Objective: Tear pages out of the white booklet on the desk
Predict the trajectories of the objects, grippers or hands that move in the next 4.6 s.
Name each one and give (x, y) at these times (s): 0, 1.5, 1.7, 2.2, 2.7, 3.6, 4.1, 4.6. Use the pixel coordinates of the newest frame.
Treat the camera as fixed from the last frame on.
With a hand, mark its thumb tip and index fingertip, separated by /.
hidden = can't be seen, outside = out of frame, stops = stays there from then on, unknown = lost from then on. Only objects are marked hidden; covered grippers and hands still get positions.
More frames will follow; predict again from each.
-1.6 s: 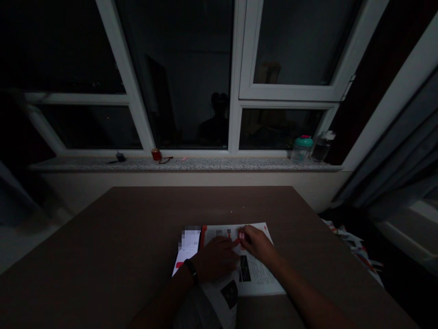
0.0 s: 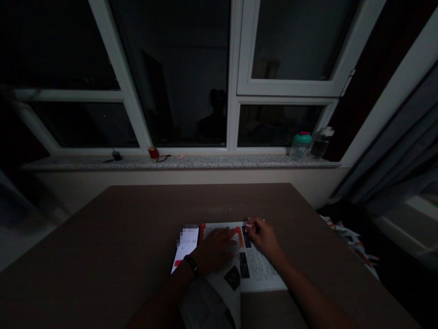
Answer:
printed booklet page with orange edge: (219, 283) (224, 279) (224, 279) (223, 278) (224, 278) (222, 275) stops
small red and white paper scrap: (248, 226) (242, 236) (242, 239) (241, 242) (242, 241) (240, 234) stops
right hand: (249, 227)/(248, 226) (244, 240)/(242, 238) (244, 243)/(242, 240) (245, 247)/(242, 243) (244, 246)/(242, 242) (241, 236)/(240, 234) (243, 240)/(241, 238) (243, 241)/(241, 238)

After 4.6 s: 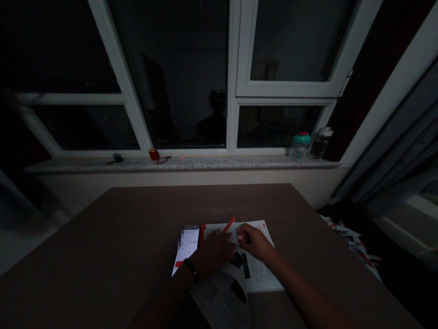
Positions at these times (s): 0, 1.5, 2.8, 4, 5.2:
printed booklet page with orange edge: (223, 275) (224, 274) (224, 267) (223, 267) (224, 260)
left hand: (231, 255)/(236, 248) (233, 260)/(238, 249) (230, 252)/(235, 244) (235, 279)/(239, 245) (235, 265)/(239, 244)

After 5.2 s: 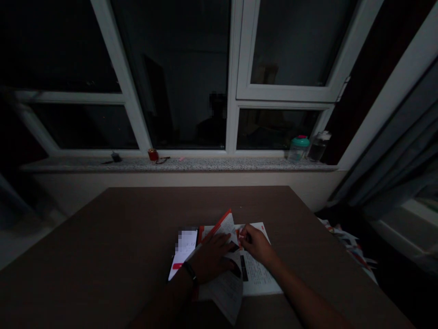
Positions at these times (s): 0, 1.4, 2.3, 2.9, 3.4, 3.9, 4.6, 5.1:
printed booklet page with orange edge: (222, 263) (222, 263) (220, 256) (220, 256) (220, 256) (219, 252) (217, 247) (217, 245)
small red and white paper scrap: (242, 238) (241, 242) (241, 242) (239, 242) (240, 244) (240, 244) (240, 250) (240, 252)
right hand: (243, 239)/(243, 239) (241, 246)/(243, 244) (242, 244)/(243, 243) (241, 248)/(242, 246) (241, 250)/(243, 248) (241, 248)/(243, 247) (241, 256)/(242, 253) (242, 259)/(244, 255)

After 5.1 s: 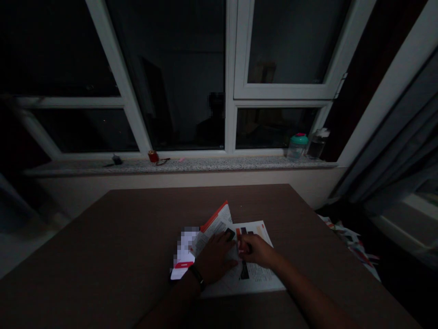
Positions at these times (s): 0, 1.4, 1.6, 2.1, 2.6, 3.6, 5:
right hand: (243, 257)/(245, 254) (242, 253)/(243, 249) (242, 250)/(242, 247) (243, 250)/(242, 247) (244, 261)/(245, 258) (243, 257)/(241, 256) (242, 244)/(241, 243)

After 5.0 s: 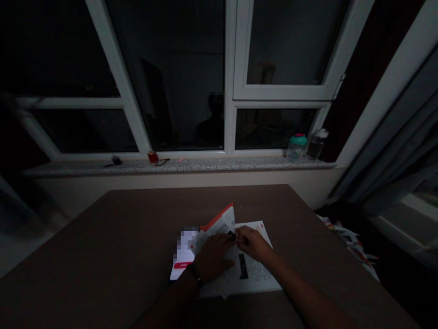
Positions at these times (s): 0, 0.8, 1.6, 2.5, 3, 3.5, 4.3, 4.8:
printed booklet page with orange edge: (218, 249) (219, 251) (219, 256) (219, 259) (220, 264) (220, 266) (220, 269) (221, 277)
right hand: (242, 244)/(240, 243) (242, 249)/(240, 247) (242, 250)/(240, 249) (242, 253)/(239, 254) (242, 253)/(240, 252) (241, 249)/(240, 249) (241, 243)/(239, 243) (242, 247)/(241, 249)

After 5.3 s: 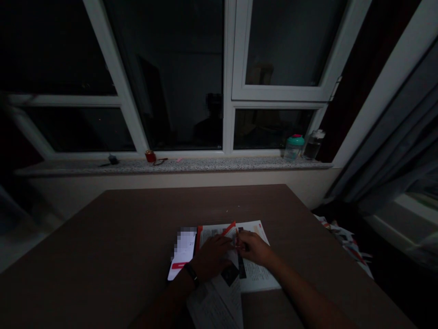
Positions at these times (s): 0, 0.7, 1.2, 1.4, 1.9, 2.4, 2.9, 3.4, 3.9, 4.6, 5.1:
printed booklet page with orange edge: (218, 279) (220, 280) (213, 285) (213, 285) (211, 287) (212, 289) (210, 290) (217, 284) (220, 276) (215, 255) (215, 254)
small red and white paper scrap: hidden (239, 239) (237, 247) hidden hidden hidden hidden (246, 230) (243, 237) (236, 243) hidden
left hand: (230, 264)/(236, 250) (230, 262)/(235, 244) (229, 270)/(235, 253) (229, 271)/(234, 256) (231, 266)/(235, 256) (231, 269)/(236, 254) (231, 272)/(234, 259) (230, 267)/(233, 248) (228, 263)/(232, 243) stops
right hand: (242, 249)/(240, 249) (243, 242)/(243, 244) (240, 250)/(239, 250) (239, 242)/(239, 247) (239, 246)/(238, 251) (239, 244)/(239, 249) (240, 240)/(241, 247) (248, 231)/(246, 234) (245, 236)/(244, 239) (239, 245)/(239, 246) (241, 261)/(238, 261)

